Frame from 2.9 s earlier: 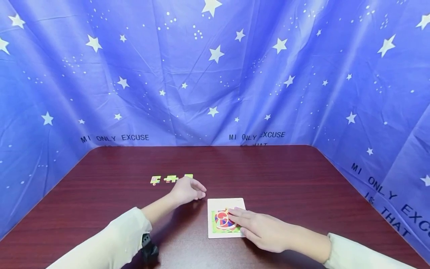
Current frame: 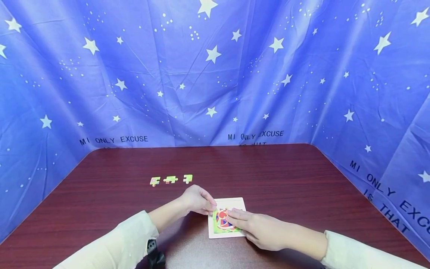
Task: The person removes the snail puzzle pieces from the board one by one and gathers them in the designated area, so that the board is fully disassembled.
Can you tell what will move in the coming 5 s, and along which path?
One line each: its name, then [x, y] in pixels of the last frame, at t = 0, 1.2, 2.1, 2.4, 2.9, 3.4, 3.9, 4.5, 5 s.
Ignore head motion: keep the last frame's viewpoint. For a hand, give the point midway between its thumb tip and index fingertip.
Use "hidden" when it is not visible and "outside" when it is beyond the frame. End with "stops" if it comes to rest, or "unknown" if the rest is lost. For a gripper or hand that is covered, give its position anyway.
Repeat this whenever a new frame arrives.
green and red edge puzzle piece: [219, 215] [218, 215] [211, 210] [200, 207] [183, 202] [160, 194] [151, 193] stops
left hand: [219, 210] [217, 213] [210, 206] [199, 204] [181, 200] [158, 193] [150, 192] stops
right hand: [238, 227] [229, 235] stops

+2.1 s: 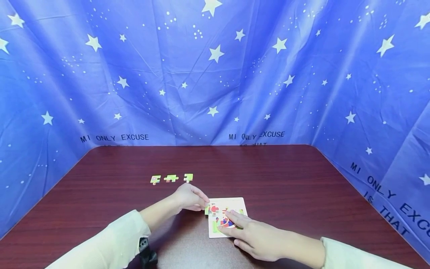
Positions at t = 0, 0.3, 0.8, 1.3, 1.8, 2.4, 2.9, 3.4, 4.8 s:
green and red edge puzzle piece: [212, 209] [201, 206] [184, 201] [161, 193] [152, 191] stops
left hand: [211, 206] [200, 203] [182, 199] [159, 192] [150, 190] [151, 188] [152, 188] [151, 187] [219, 204]

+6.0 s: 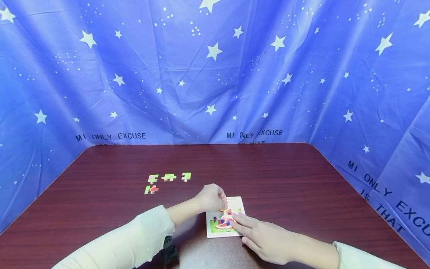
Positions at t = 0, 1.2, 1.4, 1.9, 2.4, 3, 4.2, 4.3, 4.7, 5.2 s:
multicolored center puzzle piece: [226, 214] [225, 212] [219, 210] [200, 204] [180, 195] [164, 187] stops
left hand: [228, 210] [226, 209] [220, 206] [201, 199] [180, 191] [164, 184] [165, 185] [165, 185] [171, 184] [194, 190]

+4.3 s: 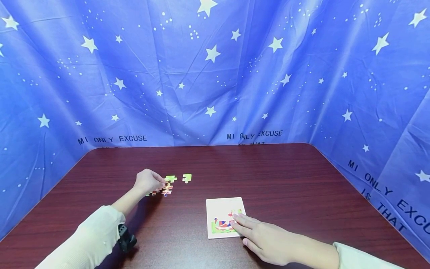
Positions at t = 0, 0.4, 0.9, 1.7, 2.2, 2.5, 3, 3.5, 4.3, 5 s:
left hand: [166, 186] [171, 185] [195, 191] [229, 208] [236, 211] [237, 212] [237, 212] [237, 214] [237, 213] [231, 209]

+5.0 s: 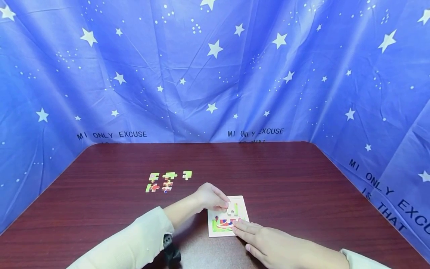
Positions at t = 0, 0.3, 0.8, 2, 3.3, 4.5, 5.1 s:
pale pink and green edge puzzle piece: [232, 210] [224, 205] [209, 200] [188, 187] [188, 187] [185, 186] [185, 186]
left hand: [232, 207] [224, 202] [207, 199] [185, 184] [185, 185] [188, 186] [213, 204]

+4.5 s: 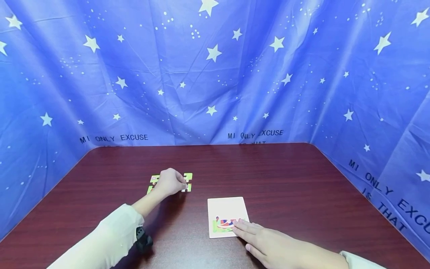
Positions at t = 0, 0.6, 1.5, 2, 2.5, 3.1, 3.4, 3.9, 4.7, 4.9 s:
green corner puzzle piece with snail pattern: [218, 226] [218, 226] [218, 226] [217, 228] [217, 227] [217, 227] [218, 226] [217, 227] [213, 222] [206, 216]
left hand: [188, 187] [212, 205] [221, 226] [221, 228] [219, 229] [219, 227] [219, 226] [219, 224] [215, 215] [207, 212]

